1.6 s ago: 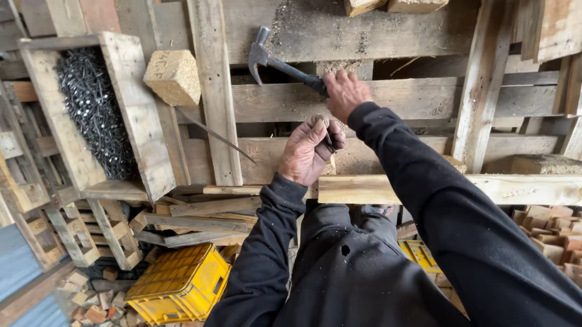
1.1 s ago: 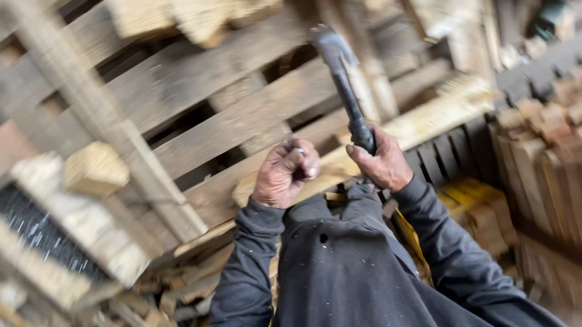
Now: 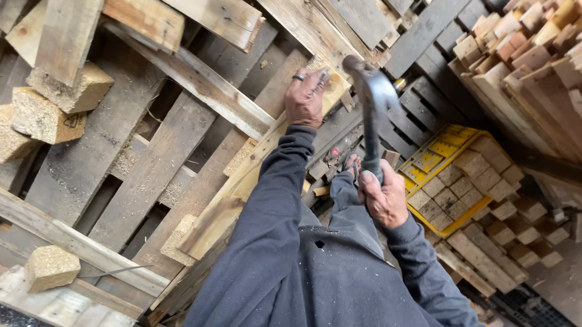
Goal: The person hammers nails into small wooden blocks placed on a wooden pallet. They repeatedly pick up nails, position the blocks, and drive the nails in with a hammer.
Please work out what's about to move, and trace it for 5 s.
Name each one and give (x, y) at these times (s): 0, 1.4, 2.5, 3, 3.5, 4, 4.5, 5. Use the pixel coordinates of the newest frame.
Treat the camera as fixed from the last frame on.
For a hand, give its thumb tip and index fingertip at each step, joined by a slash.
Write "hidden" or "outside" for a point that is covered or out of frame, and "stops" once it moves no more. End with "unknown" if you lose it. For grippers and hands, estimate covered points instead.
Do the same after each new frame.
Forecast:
claw hammer with black grip: (372, 132) (557, 159) (360, 124) (351, 129) (366, 127) (394, 131) (413, 132) (351, 133)
small bunch of nails: (318, 80) hidden (307, 91) (303, 92) hidden hidden hidden hidden
left hand: (327, 79)/(325, 66) (281, 71)/(272, 71) (319, 91)/(315, 83) (324, 92)/(323, 82) (275, 85)/(270, 74) (275, 88)/(270, 85) (273, 85)/(271, 77) (221, 130)/(220, 131)
right hand: (364, 173)/(361, 174) (458, 151)/(448, 155) (360, 158)/(358, 166) (362, 168)/(363, 173) (367, 146)/(371, 152) (369, 154)/(366, 162) (379, 161)/(377, 164) (352, 169)/(354, 171)

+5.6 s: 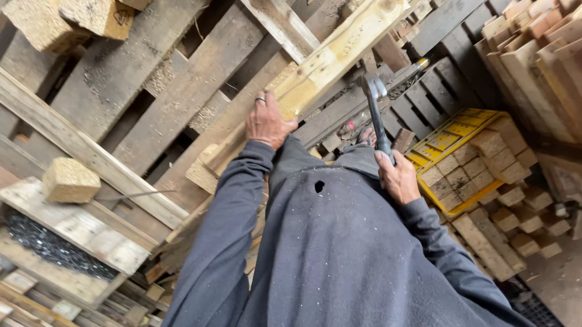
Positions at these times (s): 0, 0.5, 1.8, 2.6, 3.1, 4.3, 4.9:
claw hammer with black grip: (376, 118) (346, 135) (365, 151) (342, 111) (341, 109) (340, 114) (419, 96)
small bunch of nails: hidden hidden hidden (274, 103) (285, 110) (292, 83) (284, 81)
left hand: (296, 118)/(271, 91) (275, 100)/(251, 98) (307, 108)/(283, 73) (266, 89)/(270, 86) (274, 93)/(281, 96) (307, 83)/(305, 75) (291, 71)/(292, 62)
right hand: (378, 154)/(380, 165) (340, 168)/(337, 178) (362, 184)/(361, 185) (343, 147)/(344, 154) (339, 144)/(341, 152) (344, 151)/(346, 158) (370, 158)/(363, 151)

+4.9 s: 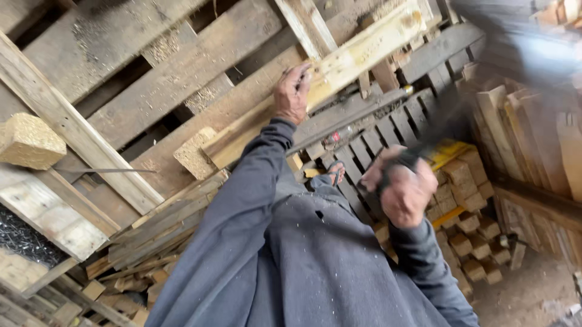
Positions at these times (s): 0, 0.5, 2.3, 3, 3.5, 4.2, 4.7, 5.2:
claw hammer with black grip: (450, 114) (465, 140) (438, 32) (389, 90) (342, 122) (348, 122) (443, 128) (506, 153)
small bunch of nails: (299, 82) (286, 63) hidden (280, 110) (288, 91) (291, 83) hidden hidden
left hand: (309, 73)/(311, 65) (288, 58)/(286, 56) (257, 43)/(259, 42) (270, 94)/(279, 94) (293, 82)/(288, 90) (311, 83)/(302, 80) (258, 75)/(251, 62) (262, 73)/(254, 63)
right hand: (392, 167)/(383, 160) (437, 160)/(418, 146) (428, 78)/(407, 93) (376, 132)/(371, 145) (340, 165)/(341, 170) (344, 161)/(344, 163) (367, 157)/(362, 152) (424, 148)/(407, 136)

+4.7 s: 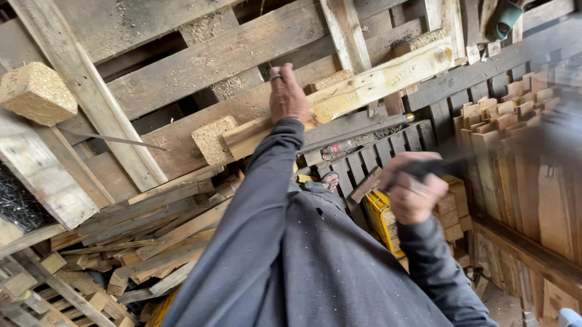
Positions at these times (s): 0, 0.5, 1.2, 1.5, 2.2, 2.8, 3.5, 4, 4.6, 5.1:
claw hammer with black grip: (473, 163) (524, 195) (393, 108) (531, 193) (359, 129) (301, 107) (278, 77) (285, 77) stops
chipboard block: (215, 140) (215, 140) (215, 140) (215, 140) (217, 131) (241, 111) (243, 111) (238, 113) (241, 109) (241, 109)
left hand: (290, 80)/(287, 67) (295, 79)/(290, 68) (293, 76)/(287, 62) (296, 79)/(291, 65) (232, 142)/(190, 114) (254, 149)/(220, 109) (251, 152)/(229, 118) (247, 148)/(232, 130) (242, 143)/(239, 130) (239, 148)/(238, 135)
right hand: (398, 177)/(391, 172) (452, 178)/(436, 164) (393, 157)/(384, 168) (468, 167)/(447, 158) (355, 169)/(348, 169) (314, 145)/(320, 152) (296, 116)/(295, 99) (268, 143)/(242, 95) (269, 140)/(240, 98) (269, 142)/(241, 100)

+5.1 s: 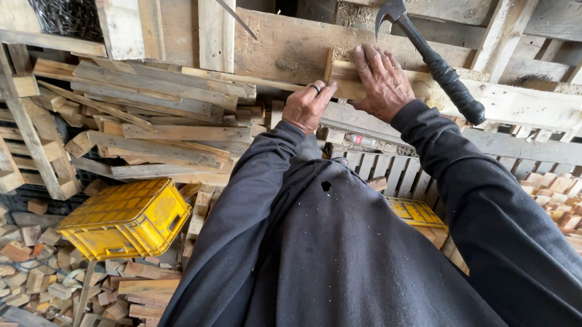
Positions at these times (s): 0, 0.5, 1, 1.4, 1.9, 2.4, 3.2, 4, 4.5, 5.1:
claw hammer with black grip: (426, 52) (418, 39) (422, 90) (402, 127) (408, 138) (427, 141) (396, 137) (370, 152) (387, 132) outside
small bunch of nails: hidden (293, 122) (345, 73) (347, 72) (348, 71) (349, 75) (317, 73) (320, 72) (319, 68) hidden
left hand: (324, 95)/(334, 81) (291, 112)/(290, 106) (349, 70)/(352, 60) (324, 77)/(324, 80) (360, 72)/(358, 68) (365, 73)/(364, 71) (331, 72)/(326, 66) (333, 74)/(329, 67) (333, 65)/(326, 58) (311, 47)/(309, 46)
right hand: (351, 107)/(360, 48) (421, 78)/(448, 63) (412, 135)/(409, 132) (389, 159)/(386, 163) (395, 163)/(391, 167) (406, 168)/(399, 166) (389, 163)/(385, 174) (398, 172)/(413, 162) (382, 159)/(381, 161) outside

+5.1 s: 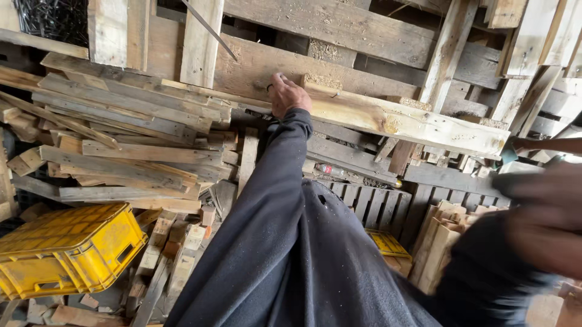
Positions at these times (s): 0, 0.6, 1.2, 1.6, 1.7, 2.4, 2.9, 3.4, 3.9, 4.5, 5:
claw hammer with black grip: (523, 184) (437, 146) (369, 115) (296, 112) (253, 76) outside stops
left hand: (283, 76)/(281, 76) (282, 76)/(281, 79) (282, 69)/(280, 70) (76, 5)/outside outside outside outside outside outside outside outside
right hand: (564, 202)/(525, 196) (553, 192)/(523, 179) (355, 150)/(350, 155) (322, 142)/(327, 142) (299, 109)/(303, 99) outside outside outside (95, 10)/outside outside outside

